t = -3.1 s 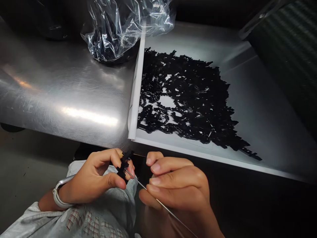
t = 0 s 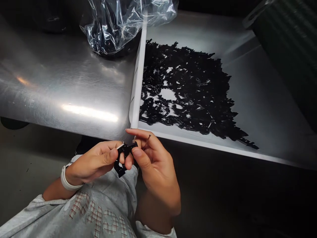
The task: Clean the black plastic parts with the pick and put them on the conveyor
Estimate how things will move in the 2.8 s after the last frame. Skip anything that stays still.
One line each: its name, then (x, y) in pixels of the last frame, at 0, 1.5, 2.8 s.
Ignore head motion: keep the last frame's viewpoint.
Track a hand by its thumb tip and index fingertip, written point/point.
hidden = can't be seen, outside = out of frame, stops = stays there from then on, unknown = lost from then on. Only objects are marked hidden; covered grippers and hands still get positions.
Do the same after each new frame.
black plastic part: (123, 156) (126, 150) (124, 159)
thin metal pick: (141, 140) (157, 154) (150, 152)
left hand: (119, 147)/(118, 167) (118, 160)/(128, 150) (123, 172)/(123, 171)
right hand: (129, 145)/(123, 135) (142, 143)/(133, 140) (139, 144)/(132, 152)

